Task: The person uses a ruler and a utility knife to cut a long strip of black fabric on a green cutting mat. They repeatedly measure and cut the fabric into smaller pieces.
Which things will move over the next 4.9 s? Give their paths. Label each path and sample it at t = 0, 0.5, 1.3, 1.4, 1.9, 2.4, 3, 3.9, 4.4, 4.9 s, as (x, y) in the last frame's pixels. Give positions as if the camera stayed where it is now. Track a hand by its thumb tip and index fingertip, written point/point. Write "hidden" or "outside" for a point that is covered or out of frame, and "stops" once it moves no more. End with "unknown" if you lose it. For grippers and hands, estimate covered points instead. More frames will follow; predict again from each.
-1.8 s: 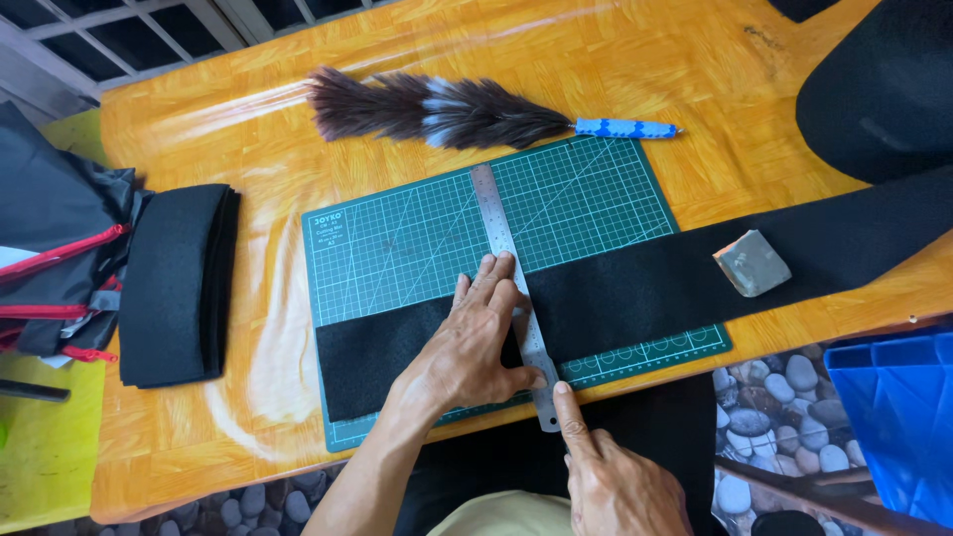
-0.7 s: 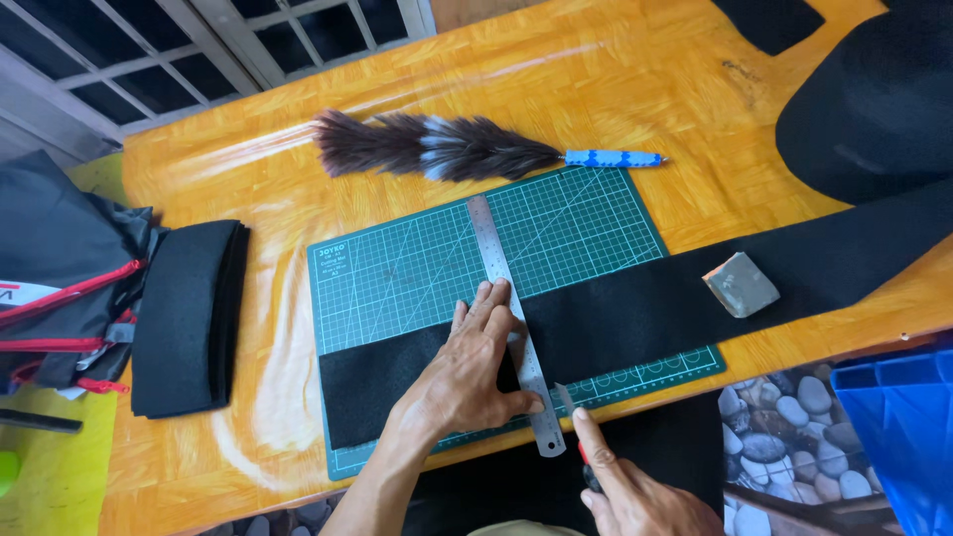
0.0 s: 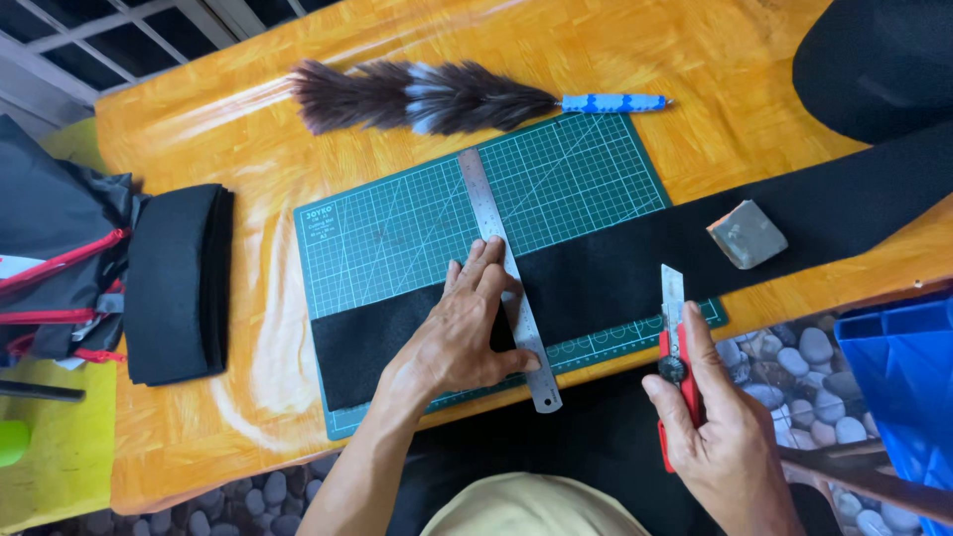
red utility knife: (675, 365) (637, 369) (533, 302) (528, 303) (524, 302) (520, 310) (519, 325) (533, 350) (540, 353) (545, 360)
right hand: (647, 389)/(689, 306) (613, 392)/(644, 311) (529, 326)/(530, 261) (526, 329)/(527, 263) (521, 332)/(524, 265) (525, 333)/(523, 266) (534, 349)/(523, 274) (553, 388)/(536, 310) (562, 406)/(544, 328) (567, 415)/(549, 339)

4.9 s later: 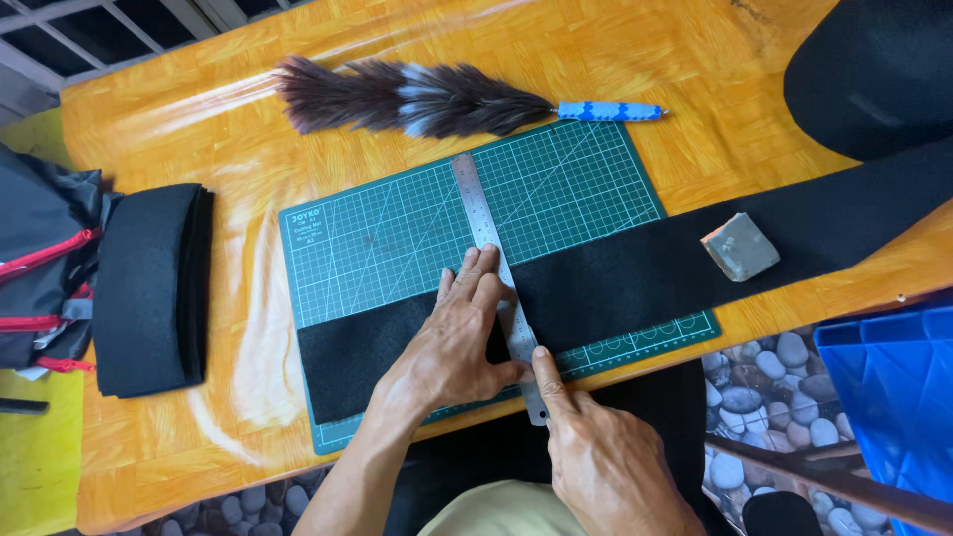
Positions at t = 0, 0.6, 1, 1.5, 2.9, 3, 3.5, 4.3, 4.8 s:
red utility knife: (538, 372) (544, 387) (550, 410) (563, 441) (568, 303) (567, 302) (567, 300) (547, 302) (521, 312)
right hand: (559, 428)/(541, 350) (561, 440)/(545, 361) (559, 452)/(546, 371) (566, 472)/(556, 389) (528, 354)/(572, 303) (527, 353)/(572, 301) (528, 352)/(570, 293) (544, 328)/(550, 256) (529, 345)/(520, 273)

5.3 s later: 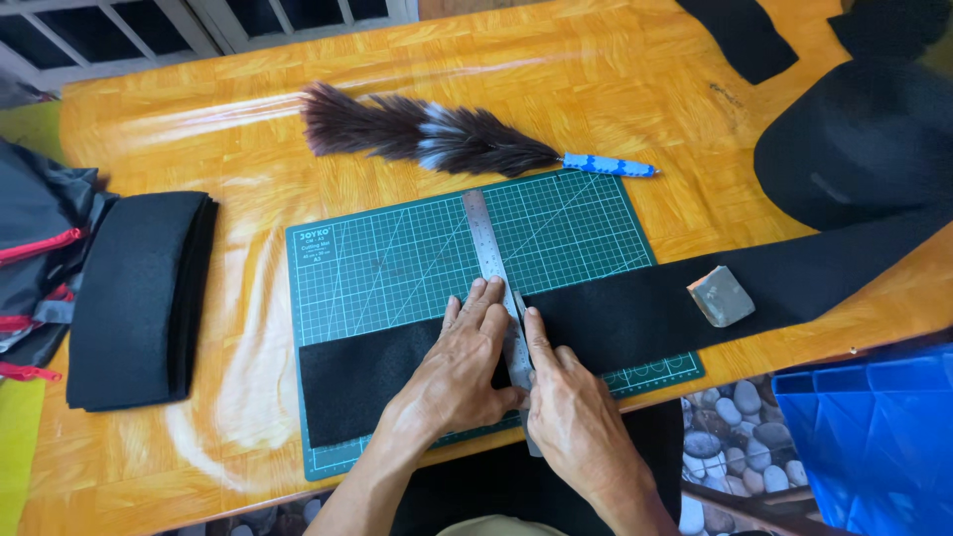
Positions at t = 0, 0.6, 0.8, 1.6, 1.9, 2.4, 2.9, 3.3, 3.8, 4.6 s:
red utility knife: (529, 350) (530, 356) (529, 357) (526, 359) (529, 362) (534, 375) (537, 384) (542, 399) (544, 409) (550, 424)
left hand: (518, 402)/(506, 326) (518, 400)/(508, 324) (517, 398)/(509, 325) (517, 398)/(508, 330) (515, 402)/(508, 334) (519, 403)/(515, 334) (522, 401)/(513, 334) (522, 401)/(512, 344) (525, 403)/(515, 336) (527, 404)/(517, 338)
right hand: (532, 385)/(529, 308) (532, 383)/(530, 308) (531, 385)/(530, 309) (531, 393)/(526, 321) (534, 403)/(531, 333) (543, 418)/(536, 347) (551, 434)/(540, 361) (555, 457)/(543, 380) (554, 470)/(545, 391) (561, 496)/(549, 411)

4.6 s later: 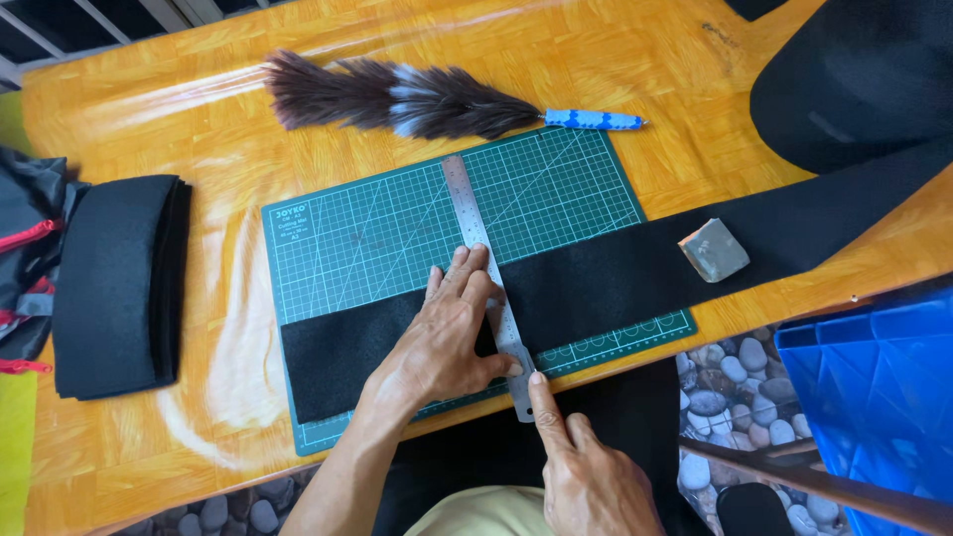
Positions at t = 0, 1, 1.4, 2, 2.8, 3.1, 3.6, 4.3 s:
red utility knife: (536, 390) (594, 416) (605, 389) (611, 258) (543, 161) stops
right hand: (549, 460)/(535, 377) (580, 435)/(616, 360) (595, 408)/(596, 380) (605, 271)/(605, 240) (532, 157)/(558, 144) stops

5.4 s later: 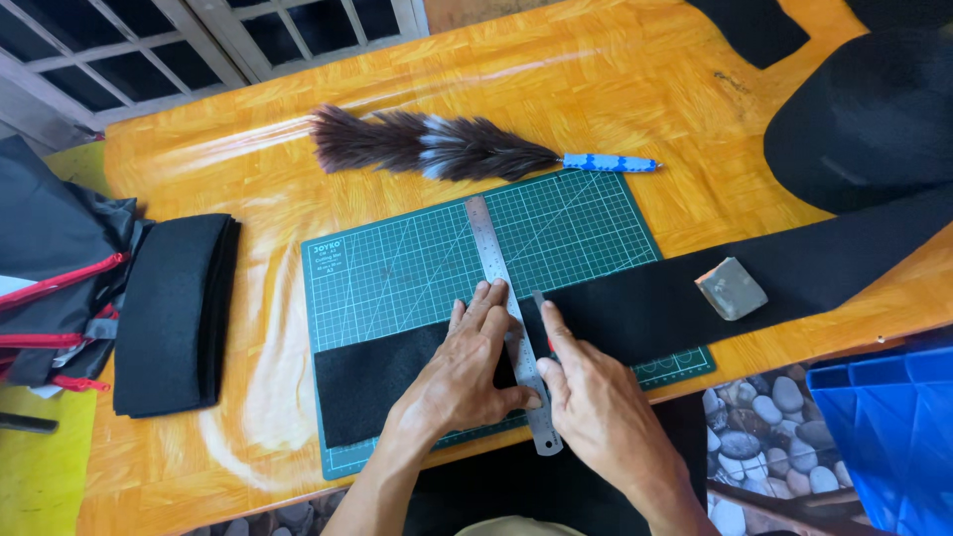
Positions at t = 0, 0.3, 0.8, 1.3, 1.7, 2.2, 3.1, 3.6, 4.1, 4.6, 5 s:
red utility knife: (549, 339) (538, 348) (531, 349) (518, 360) (518, 360) (525, 379) (530, 393) (531, 399) (536, 407) (541, 419) (543, 426)
right hand: (541, 366)/(543, 300) (530, 367)/(534, 308) (524, 367)/(523, 307) (522, 368)/(520, 311) (528, 373)/(522, 312) (528, 390)/(527, 330) (527, 408)/(530, 346) (529, 417)/(533, 352) (534, 425)/(537, 363) (539, 440)/(541, 373) (540, 448)/(544, 379)

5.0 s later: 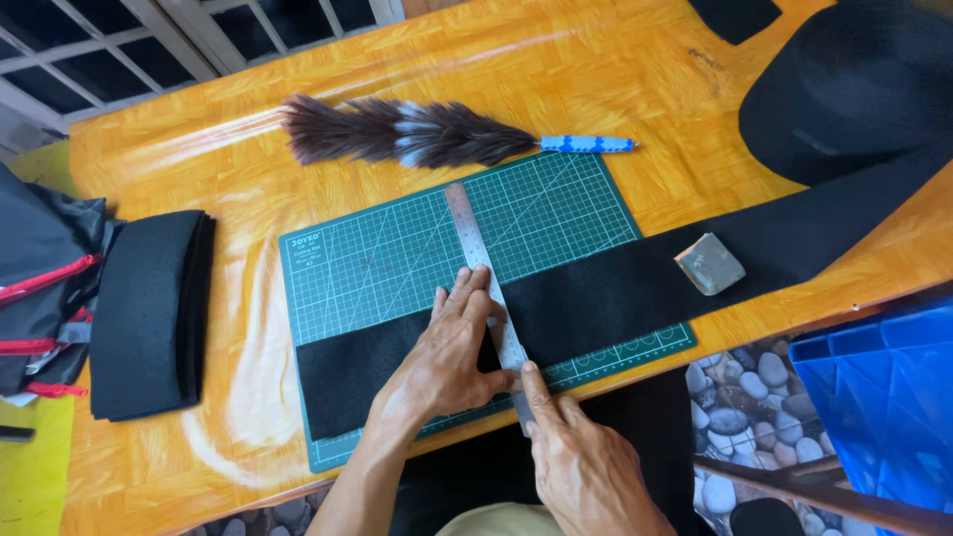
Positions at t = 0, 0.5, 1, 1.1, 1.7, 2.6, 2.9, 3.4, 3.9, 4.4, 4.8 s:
red utility knife: (529, 408) (534, 414) (545, 425) (565, 436) (531, 329) (503, 344) stops
left hand: (513, 383)/(499, 308) (513, 385)/(500, 312) (518, 390)/(501, 314) (519, 391)/(499, 321) (512, 391)/(492, 306) (509, 383)/(489, 288) stops
right hand: (526, 431)/(528, 362) (530, 440)/(528, 372) (536, 469)/(540, 390) (551, 471)/(562, 380) (532, 360)/(535, 299) (521, 371)/(510, 293) (517, 368)/(509, 293) (517, 370)/(508, 293) (517, 368)/(508, 292) (523, 370)/(505, 303) (518, 370)/(501, 304)

